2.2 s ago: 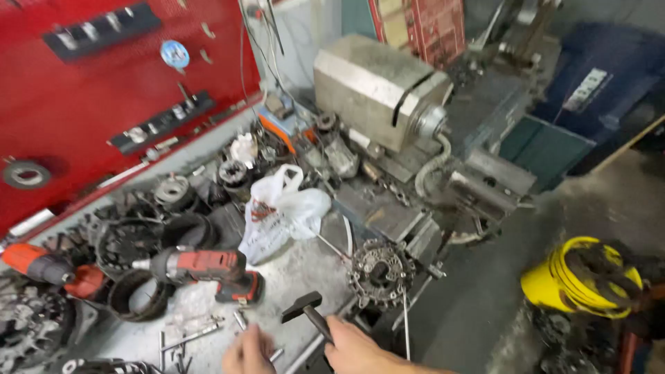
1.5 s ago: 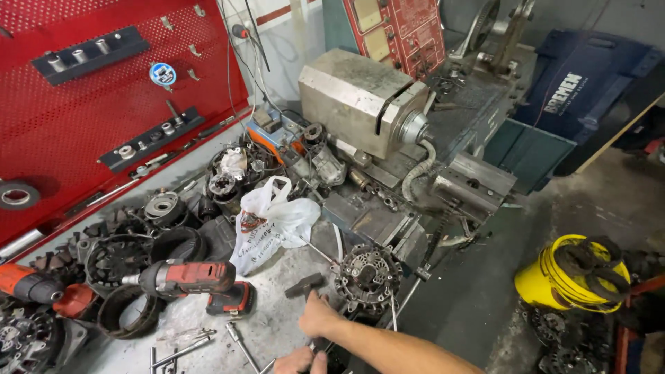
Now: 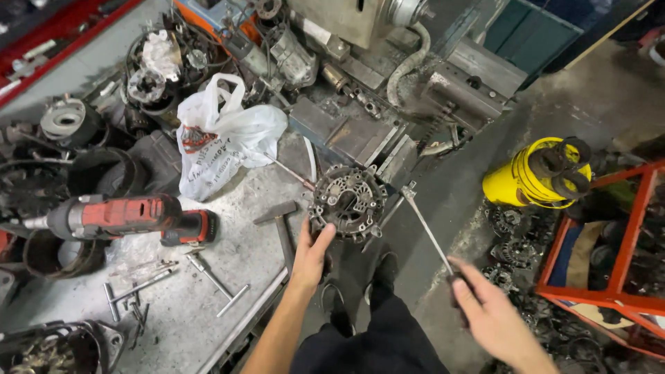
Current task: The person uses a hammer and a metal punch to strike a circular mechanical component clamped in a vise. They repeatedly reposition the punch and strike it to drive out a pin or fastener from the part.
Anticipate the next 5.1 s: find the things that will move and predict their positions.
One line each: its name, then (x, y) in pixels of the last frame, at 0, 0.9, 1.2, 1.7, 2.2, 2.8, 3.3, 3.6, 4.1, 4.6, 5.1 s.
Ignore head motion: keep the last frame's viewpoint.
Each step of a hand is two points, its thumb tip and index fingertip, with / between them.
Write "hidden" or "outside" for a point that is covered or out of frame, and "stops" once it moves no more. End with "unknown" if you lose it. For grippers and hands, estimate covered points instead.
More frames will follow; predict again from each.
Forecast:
long black-handled screwdriver: (442, 255) (456, 217) (458, 215) (464, 212) (455, 226) (470, 228) (467, 221) (471, 212) (473, 229) (467, 227) (490, 214)
dark-handled metal punch: hidden (347, 270) (348, 271) (349, 269) (346, 274) (344, 258) (346, 257) (346, 257) (344, 258) (347, 262) (316, 256)
left hand: (330, 229)/(322, 207) (362, 238)/(326, 204) (362, 236)/(324, 204) (362, 236)/(324, 201) (364, 237)/(328, 202) (337, 223)/(325, 204) (339, 220)/(326, 206) (340, 221)/(328, 206) (341, 221)/(326, 205) (348, 228)/(322, 212) (324, 251)/(309, 236)
right hand: (455, 287)/(444, 261) (473, 261)/(448, 247) (471, 256)/(448, 246) (469, 258)/(446, 238) (477, 269)/(457, 252) (470, 264)/(449, 253) (465, 261)/(445, 251) (469, 257)/(447, 248) (472, 266)/(449, 255) (457, 256)/(439, 247) (452, 257)/(435, 247)

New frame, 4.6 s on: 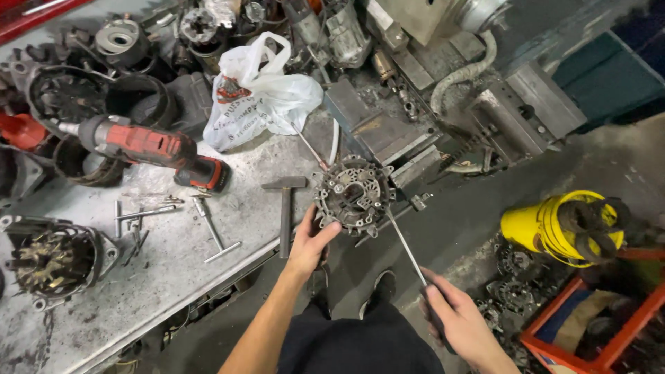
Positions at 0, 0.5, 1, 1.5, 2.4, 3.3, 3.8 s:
long black-handled screwdriver: (419, 272) (418, 267) (411, 272) (398, 270) (400, 258) (413, 273) (400, 273)
dark-handled metal punch: (324, 260) (296, 244) (310, 287) (316, 269) (318, 255) (341, 279) (335, 286)
left hand: (334, 228)/(318, 204) (304, 242)/(297, 224) (322, 277)/(322, 271) (338, 266)/(337, 262) (338, 249)/(335, 244) (363, 275)/(358, 265) (359, 280)/(354, 271)
right hand: (432, 290)/(418, 275) (427, 289)/(415, 273) (410, 284)/(398, 277) (401, 286)/(391, 280) (401, 286)/(396, 280) (407, 286)/(402, 284) (397, 285)/(389, 282)

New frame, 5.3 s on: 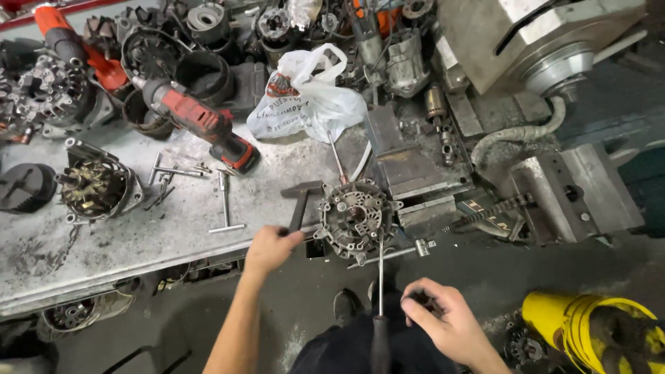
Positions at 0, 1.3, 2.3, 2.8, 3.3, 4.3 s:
cross-peen hammer: (299, 206) (509, 293) (525, 290) (513, 233) (486, 211) (471, 224)
dark-handled metal punch: (423, 301) (358, 206) (386, 217) (404, 222) (403, 225) (399, 218)
left hand: (297, 238)/(292, 244) (350, 195)/(368, 214) (402, 231)/(401, 242) (418, 240)/(395, 241) (417, 244)/(401, 246) (414, 238)/(402, 238)
right hand: (408, 305)/(403, 309) (484, 307)/(487, 308) (491, 309)/(502, 297) (501, 281)/(495, 280) (493, 262)/(508, 293) (483, 271)/(490, 285)

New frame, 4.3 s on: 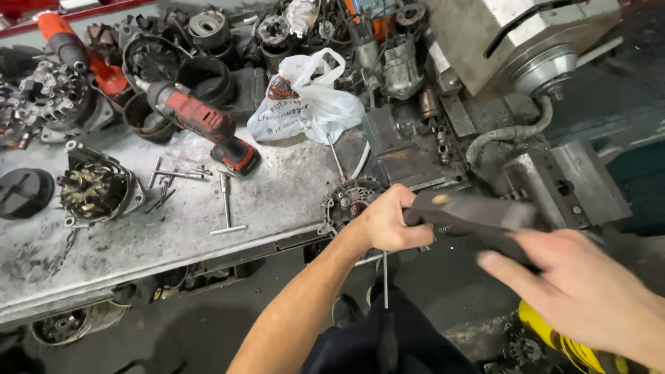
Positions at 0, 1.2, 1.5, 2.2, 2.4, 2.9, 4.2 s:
cross-peen hammer: (478, 223) (536, 190) (490, 187) (470, 206) (527, 177) (522, 211) (517, 264)
dark-handled metal punch: (410, 217) (408, 220) (407, 220) (409, 219) (407, 216) (394, 220) (376, 213)
left hand: (425, 236)/(414, 236) (422, 236)/(405, 238) (421, 240)/(409, 241) (422, 239)/(412, 237) (421, 236)/(407, 237) (391, 215)/(401, 225) (368, 172)/(374, 208)
right hand: (492, 266)/(500, 280) (520, 239)/(530, 251) (485, 237)/(506, 262) (502, 261)/(506, 260) (491, 231)/(511, 234) (520, 281)/(545, 281) (508, 297)/(512, 312)

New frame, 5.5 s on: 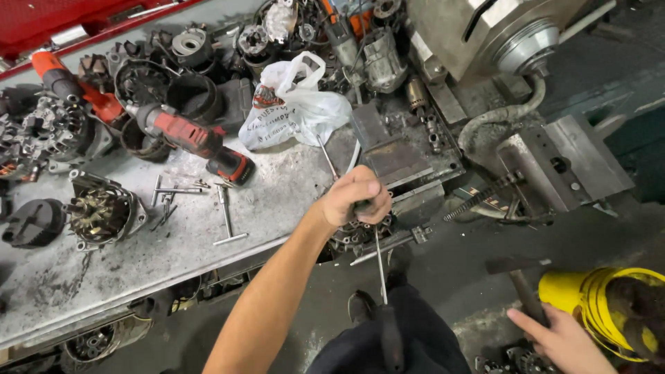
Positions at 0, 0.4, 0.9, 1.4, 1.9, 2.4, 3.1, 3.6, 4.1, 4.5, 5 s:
cross-peen hammer: (523, 284) (482, 293) (466, 293) (408, 279) (422, 292) (428, 277) (421, 286) (405, 292) (413, 300) (476, 271) (465, 247)
long black-handled screwdriver: (384, 297) (384, 297) (384, 297) (384, 297) (407, 307) (412, 306) (405, 311) (398, 314) (419, 302) (452, 285) (455, 264)
dark-handled metal punch: (363, 207) (377, 231) (355, 233) (362, 261) (368, 285) (386, 302) (387, 312) (385, 306) hidden hidden hidden
left hand: (377, 190)/(354, 207) (373, 208)/(378, 235) (366, 211)/(349, 226) (311, 224)/(317, 253) (379, 288)/(389, 280) (388, 251)/(400, 266) (386, 247)/(396, 267) (382, 248)/(397, 266) (390, 247)/(406, 250) (407, 248)/(418, 250) (400, 239)/(413, 241)
right hand: (516, 317)/(522, 331) (482, 326)/(488, 342) (456, 318)/(461, 340) (381, 318)/(395, 315) (408, 329)/(411, 301) (417, 318)/(410, 296) (406, 323)/(397, 296) (394, 331)/(389, 309) (423, 329)/(410, 288) (481, 319)/(466, 284) (498, 298)/(472, 253)

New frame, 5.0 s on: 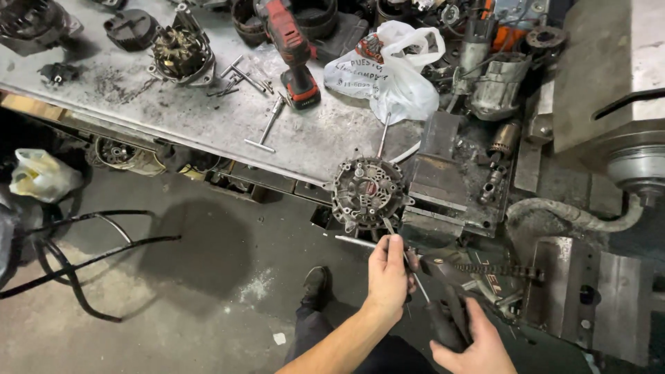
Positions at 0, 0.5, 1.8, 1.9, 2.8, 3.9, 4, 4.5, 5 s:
cross-peen hammer: (445, 289) (449, 295) (432, 283) (426, 280) (436, 282) (526, 258) (527, 258) (529, 280) (510, 286)
long black-handled screwdriver: (424, 293) (422, 292) (404, 282) (401, 274) (382, 272) (378, 242) stops
dark-handled metal punch: hidden hidden (363, 300) (360, 300) (365, 258) (349, 157) (364, 142) (389, 155) (392, 162)
left hand: (395, 239)/(404, 248) (388, 235)/(400, 248) (394, 228)/(404, 234) (394, 228)/(402, 230) (385, 254)/(383, 257) (350, 122)/(345, 151) (363, 116)/(360, 147) (396, 125)/(392, 153) (399, 128)/(393, 154)
right hand: (437, 347)/(446, 298) (436, 343)/(442, 305) (403, 316)/(415, 297) (398, 308)/(410, 290) (425, 305)/(424, 292) (528, 266)/(499, 273) (526, 267)/(497, 273) (525, 290)/(497, 292) (503, 296)/(482, 301)

